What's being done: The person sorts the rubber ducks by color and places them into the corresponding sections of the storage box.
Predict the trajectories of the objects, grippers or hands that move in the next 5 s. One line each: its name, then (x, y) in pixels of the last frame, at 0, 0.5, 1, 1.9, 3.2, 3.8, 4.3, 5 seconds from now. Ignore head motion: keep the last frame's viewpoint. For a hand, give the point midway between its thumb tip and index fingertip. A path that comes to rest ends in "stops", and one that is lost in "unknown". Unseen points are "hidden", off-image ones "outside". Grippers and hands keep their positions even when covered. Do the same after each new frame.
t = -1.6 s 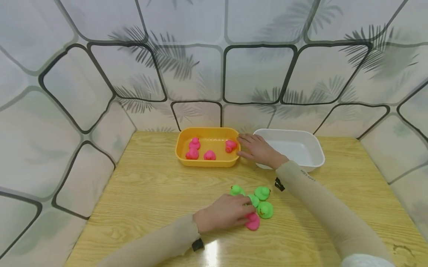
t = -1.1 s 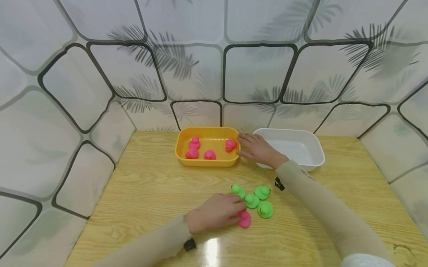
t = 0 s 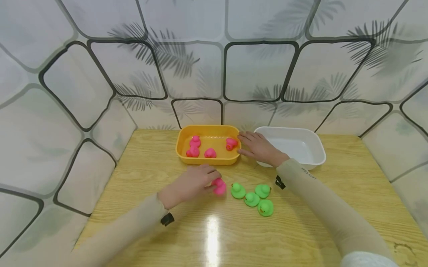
pink rubber duck: (219, 187) (213, 167) (208, 148) (210, 138) (222, 139) stops
left hand: (219, 184) (211, 164) (207, 146) (208, 137) (211, 144) (224, 148) (243, 148) (256, 145)

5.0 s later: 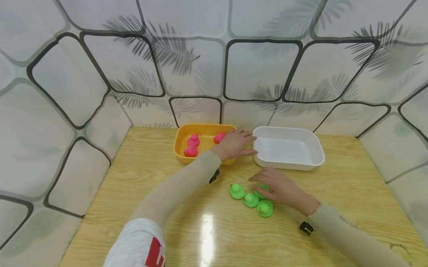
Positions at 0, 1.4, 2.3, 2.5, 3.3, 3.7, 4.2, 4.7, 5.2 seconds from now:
green rubber duck: (237, 191) (236, 193) (236, 195) (236, 195) (242, 191) (248, 190) (257, 188) (266, 184) (274, 181)
right hand: (251, 185) (235, 192) (234, 193) (234, 193) (242, 189) (248, 187) (257, 185) (267, 181) (274, 179)

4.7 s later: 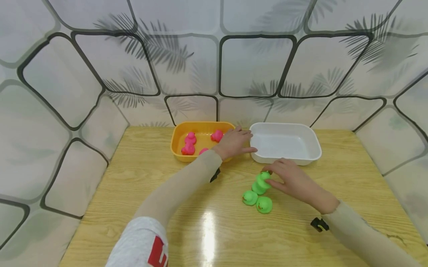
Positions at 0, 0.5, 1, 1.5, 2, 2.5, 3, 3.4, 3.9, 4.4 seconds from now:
green rubber duck: (263, 180) (270, 178) (274, 176) (277, 172) (280, 168) (284, 164) (285, 159) (286, 155) (286, 151) (288, 144)
right hand: (264, 177) (270, 175) (276, 173) (280, 170) (284, 167) (286, 162) (287, 157) (288, 154) (288, 148) (290, 141)

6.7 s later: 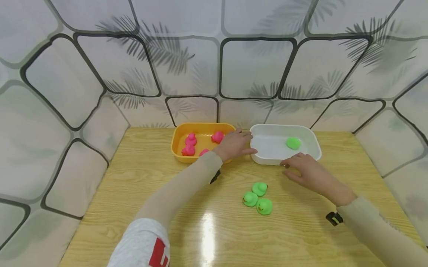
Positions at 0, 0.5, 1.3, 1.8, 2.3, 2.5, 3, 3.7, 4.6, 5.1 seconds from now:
green rubber duck: (264, 207) (264, 207) (264, 207) (264, 207) (264, 207) (264, 207) (264, 207) (264, 207) (279, 197) (286, 187)
right hand: (282, 170) (278, 183) (271, 199) (270, 202) (268, 203) (267, 203) (264, 205) (263, 205) (279, 196) (286, 186)

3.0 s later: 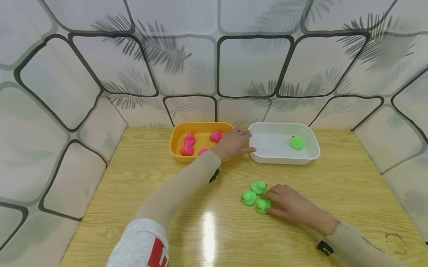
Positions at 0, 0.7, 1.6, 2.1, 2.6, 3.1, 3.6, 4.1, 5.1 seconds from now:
green rubber duck: (263, 205) (263, 205) (277, 196) (285, 185) (290, 173) (295, 159) (299, 140) (301, 135) (264, 153)
right hand: (263, 203) (262, 204) (278, 195) (285, 184) (291, 173) (295, 159) (300, 143) (300, 135) (294, 154)

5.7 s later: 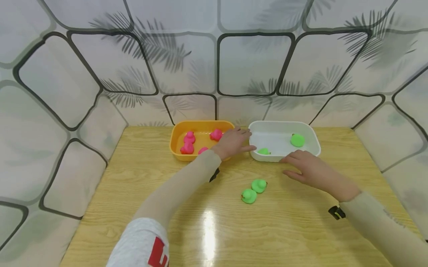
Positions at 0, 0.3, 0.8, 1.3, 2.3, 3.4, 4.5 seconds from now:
green rubber duck: (249, 196) (249, 196) (249, 196) (249, 196) (248, 197) (260, 201) (280, 185)
right hand: (279, 169) (274, 178) (265, 190) (255, 194) (247, 197) (258, 201) (279, 184)

